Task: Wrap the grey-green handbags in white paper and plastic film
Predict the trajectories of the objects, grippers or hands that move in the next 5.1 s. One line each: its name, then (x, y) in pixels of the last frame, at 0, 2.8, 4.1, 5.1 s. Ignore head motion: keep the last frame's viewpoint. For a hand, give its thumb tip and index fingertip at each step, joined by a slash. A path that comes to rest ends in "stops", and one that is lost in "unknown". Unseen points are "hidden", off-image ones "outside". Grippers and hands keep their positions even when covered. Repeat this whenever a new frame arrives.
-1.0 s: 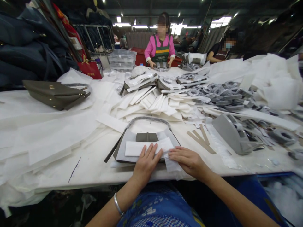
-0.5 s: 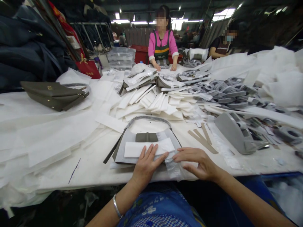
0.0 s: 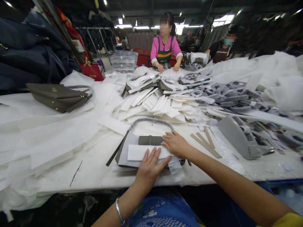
thin white paper strip: (173, 163) (178, 162) (176, 163) (178, 172)
left hand: (162, 164)/(171, 157) (173, 164)/(176, 159) (171, 166)/(176, 158) (170, 165)/(176, 157)
right hand: (162, 143)/(160, 140) (191, 180)/(185, 175) (184, 179)/(180, 171) (191, 197)/(182, 194)

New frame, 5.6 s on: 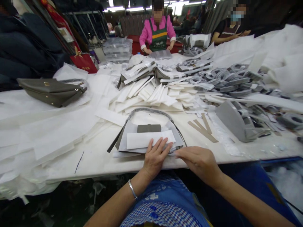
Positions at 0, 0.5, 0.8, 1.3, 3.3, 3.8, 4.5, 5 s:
thin white paper strip: (172, 145) (167, 140) (167, 140) (169, 140) (169, 139) (169, 139) (169, 139) (167, 139)
right hand: (181, 153)/(175, 155) (168, 141)/(164, 142) (167, 138)/(162, 133) (166, 137)/(162, 132) (302, 126)/(289, 135) (270, 136)/(269, 138) (261, 148)/(260, 147) (173, 149)/(174, 149)

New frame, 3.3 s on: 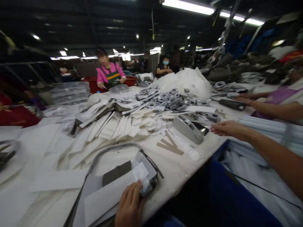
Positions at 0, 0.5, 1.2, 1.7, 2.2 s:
right hand: (214, 125)/(213, 132) (208, 135)/(209, 136) (207, 147)/(207, 146) (145, 189)/(147, 187) (142, 178)/(143, 174)

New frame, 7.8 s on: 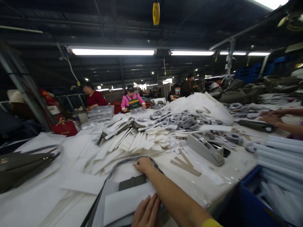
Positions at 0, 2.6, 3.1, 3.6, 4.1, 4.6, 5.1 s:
grey-green handbag in white paper: (130, 199) (130, 189) (128, 195) (133, 194) (134, 191) (133, 187) (133, 187)
white rectangular foam pad: (132, 202) (131, 197) (130, 201) (135, 199) (135, 192) (134, 186) (134, 186)
left hand: (151, 210)/(160, 197) (123, 223)/(125, 211) outside/(123, 211) outside/(121, 210) (117, 223)/(124, 207) (120, 220)/(123, 204) (119, 220)/(121, 204)

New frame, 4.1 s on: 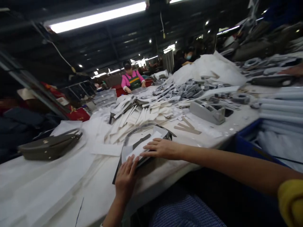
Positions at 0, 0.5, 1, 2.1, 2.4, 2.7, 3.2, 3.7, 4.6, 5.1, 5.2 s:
grey-green handbag in white paper: (142, 148) (142, 147) (142, 147) (139, 142) (147, 153) (150, 155) (151, 156) (152, 156) stops
white rectangular foam pad: (143, 148) (143, 146) (143, 146) (140, 140) (149, 153) (154, 156) stops
thin white paper strip: hidden hidden (190, 119) (153, 184) (150, 185) (141, 148) (137, 147) (135, 145) (150, 173) (147, 172) (148, 171)
left hand: (134, 167)/(136, 158) (136, 166)/(136, 156) (135, 166)/(134, 156) (134, 163)/(133, 155) (145, 174)/(150, 165) (152, 177)/(157, 169) (152, 178)/(156, 168) (153, 179)/(157, 169) (153, 182)/(150, 175) (149, 183)/(148, 172) (148, 184)/(148, 171)
right hand: (152, 154)/(141, 154) (196, 122)/(195, 121) (189, 124)/(187, 124) (148, 164)/(143, 163) (150, 151)/(144, 150) (137, 144)/(139, 139) (131, 139)/(134, 139) (127, 138)/(130, 137) (153, 172)/(146, 175) (151, 169)/(150, 169) (145, 154)/(144, 154)

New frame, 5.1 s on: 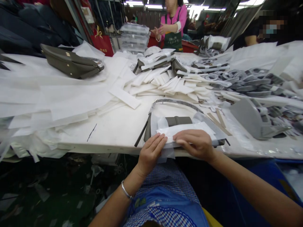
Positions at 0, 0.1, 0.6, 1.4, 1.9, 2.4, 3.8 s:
thin white paper strip: (167, 139) (166, 138) (165, 137) (163, 133) (163, 134) (162, 137) (164, 133)
left hand: (162, 147)/(167, 138) (161, 147)/(168, 138) (162, 147)/(167, 139) (159, 140)/(166, 133) (160, 149)/(167, 132) (160, 142)/(168, 134) (159, 141)/(164, 137)
right hand: (175, 139)/(173, 138) (172, 123)/(169, 121) (163, 125)/(160, 122) (174, 149)/(167, 149) (172, 148)/(166, 147) (175, 157)/(168, 154) (169, 132)/(165, 132)

